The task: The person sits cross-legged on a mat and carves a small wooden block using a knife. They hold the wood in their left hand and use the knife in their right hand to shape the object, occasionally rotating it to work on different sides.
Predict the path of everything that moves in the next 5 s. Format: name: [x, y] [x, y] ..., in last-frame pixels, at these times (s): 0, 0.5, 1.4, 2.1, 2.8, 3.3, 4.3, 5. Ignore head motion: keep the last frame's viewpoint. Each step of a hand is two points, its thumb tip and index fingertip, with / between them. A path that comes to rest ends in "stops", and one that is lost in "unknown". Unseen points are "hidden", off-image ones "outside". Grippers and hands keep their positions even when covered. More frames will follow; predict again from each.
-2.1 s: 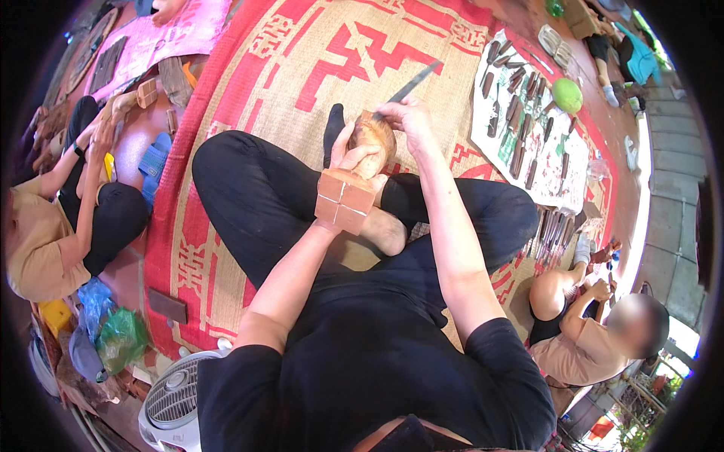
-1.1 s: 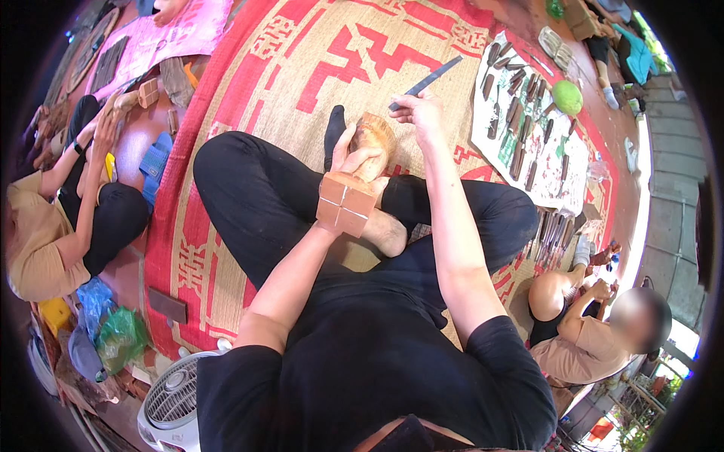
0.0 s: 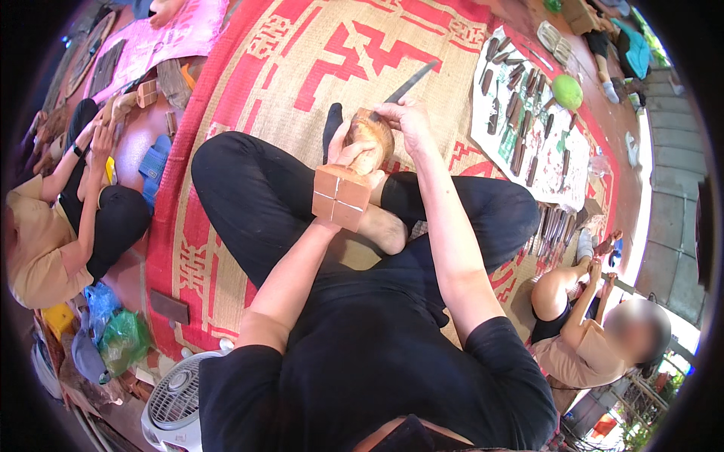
carved wooden figurine with square base: [360, 162] [352, 156] [350, 156] [349, 154] [342, 152] stops
long flat metal carving knife: [407, 86] [410, 89] [400, 87] [418, 90] [408, 99] [415, 97] [425, 89] [406, 100]
left hand: [384, 174]/[375, 145] [374, 165]/[363, 138] [372, 165]/[360, 137] [369, 160]/[358, 135] [362, 157]/[349, 132] [361, 155]/[347, 130] [364, 157]/[353, 132] [360, 155]/[346, 130]

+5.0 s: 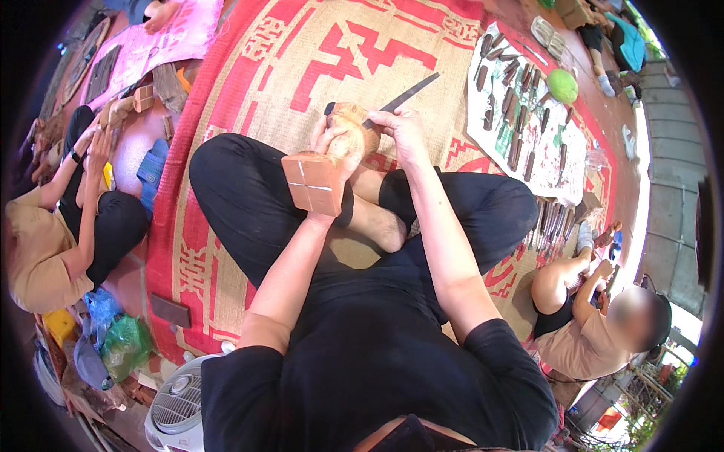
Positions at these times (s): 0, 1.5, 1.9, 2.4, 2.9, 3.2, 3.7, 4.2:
carved wooden figurine with square base: [340, 149] [77, 232] [75, 278] [63, 278] [86, 236] [99, 209] [110, 174] [350, 74]
long flat metal carving knife: [403, 98] [583, 281] [584, 279] [576, 272] [579, 275] [580, 221] [495, 111] [496, 113]
left hand: [358, 153]/[343, 128] [56, 267]/[43, 209] [58, 318]/[35, 266] [50, 334]/[24, 265] [64, 282]/[46, 210] [80, 239]/[70, 190] [91, 196]/[89, 156] [339, 72]/[344, 46]
right hand: [374, 112]/[375, 108] [573, 263]/[578, 257] [572, 262]/[577, 257] [565, 255]/[567, 250] [565, 256]/[569, 251] [551, 203]/[555, 192] [455, 113]/[455, 109] [466, 114]/[464, 111]

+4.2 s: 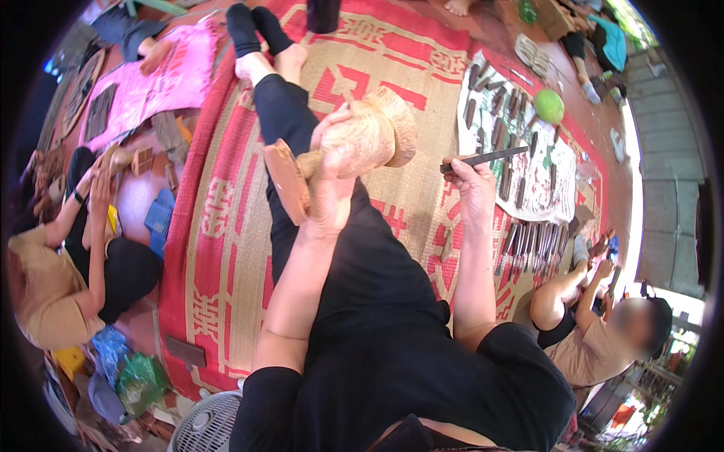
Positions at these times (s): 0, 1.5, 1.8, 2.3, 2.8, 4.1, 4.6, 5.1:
carved wooden figurine with square base: [351, 145] [393, 198] [389, 199] [389, 199] hidden [393, 212] stops
long flat metal carving knife: [486, 157] [474, 155] [463, 148] [457, 144] [467, 138] [455, 140] [469, 133] [461, 128]
left hand: [341, 148]/[342, 112] [410, 226]/[407, 196] stops
right hand: [458, 160]/[456, 158] [440, 161]/[443, 158] [426, 160]/[429, 157] [421, 160]/[424, 152] [428, 150]/[429, 146] [420, 159]/[420, 151] [430, 147]/[432, 141] [424, 143]/[425, 137]

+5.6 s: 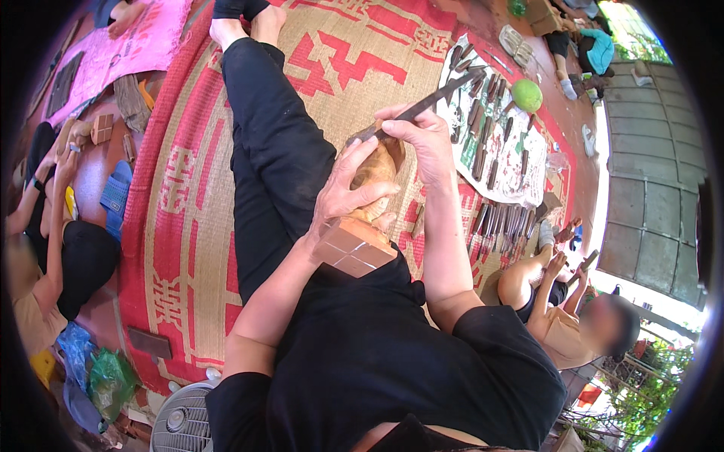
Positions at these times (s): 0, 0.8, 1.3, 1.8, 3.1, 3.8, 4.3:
carved wooden figurine with square base: [371, 186] [328, 190] [331, 190] stops
long flat metal carving knife: [425, 103] [370, 83] stops
left hand: [389, 212]/[395, 191] [338, 224]/[273, 168] [151, 211]/[197, 160] outside/[364, 395] outside/[348, 444] outside/[358, 431] outside/[378, 442]
right hand: [388, 122]/[389, 117] [331, 122]/[326, 116] [332, 121]/[328, 114] stops

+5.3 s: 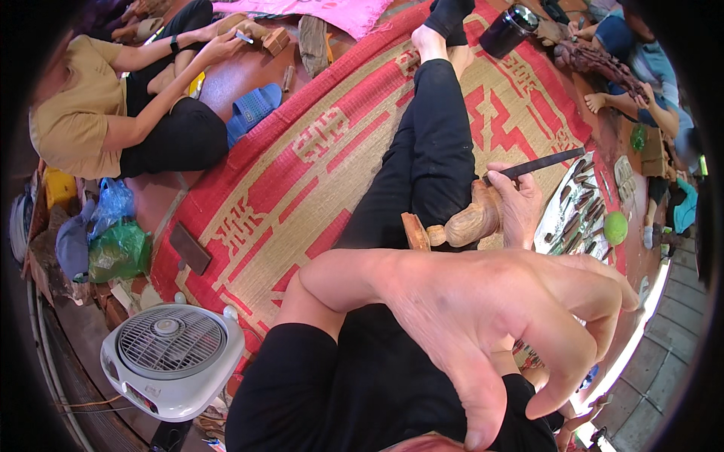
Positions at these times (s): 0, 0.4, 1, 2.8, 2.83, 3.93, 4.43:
left hand: outside/[528, 420] outside/[538, 404] outside/[534, 411] outside/[559, 423] outside/[554, 421] outside/[554, 416] [420, 221]/[419, 185]
right hand: [494, 172]/[495, 165] [495, 173]/[496, 166] [494, 173]/[496, 165] [494, 173]/[494, 166] [495, 174]/[495, 167] [491, 173]/[492, 165] [509, 169]/[508, 165]

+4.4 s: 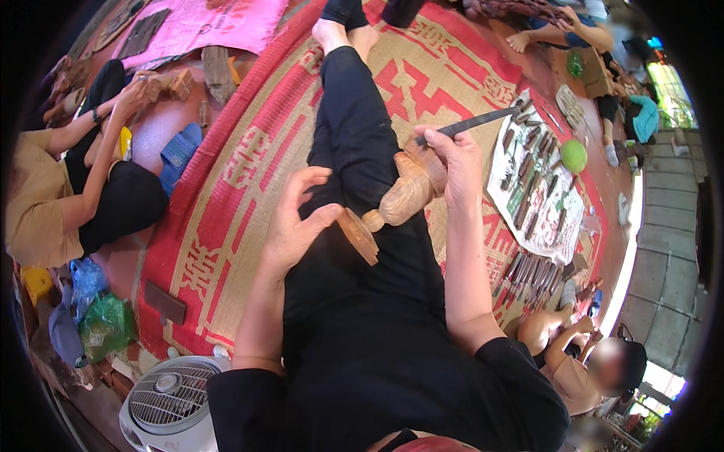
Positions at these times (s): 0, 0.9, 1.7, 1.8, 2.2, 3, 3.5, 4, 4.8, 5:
long flat metal carving knife: [467, 123] [483, 150] [492, 196] [493, 194] [509, 194] [492, 195] [513, 184] [506, 175] [520, 155] [487, 152]
left hand: [346, 214]/[337, 180] [405, 222]/[388, 189] [407, 221]/[394, 188] [409, 220]/[395, 187] [409, 221]/[395, 186] [407, 221]/[394, 183] [408, 221]/[394, 185] [410, 222]/[397, 187] stops
right hand: [429, 133]/[428, 130] [440, 154]/[443, 146] [443, 195]/[449, 195] [443, 194]/[448, 194] [462, 187]/[467, 186] [441, 194]/[449, 193] [460, 182]/[465, 182] [458, 175]/[463, 175] [464, 160]/[468, 160] [444, 169]/[449, 164]

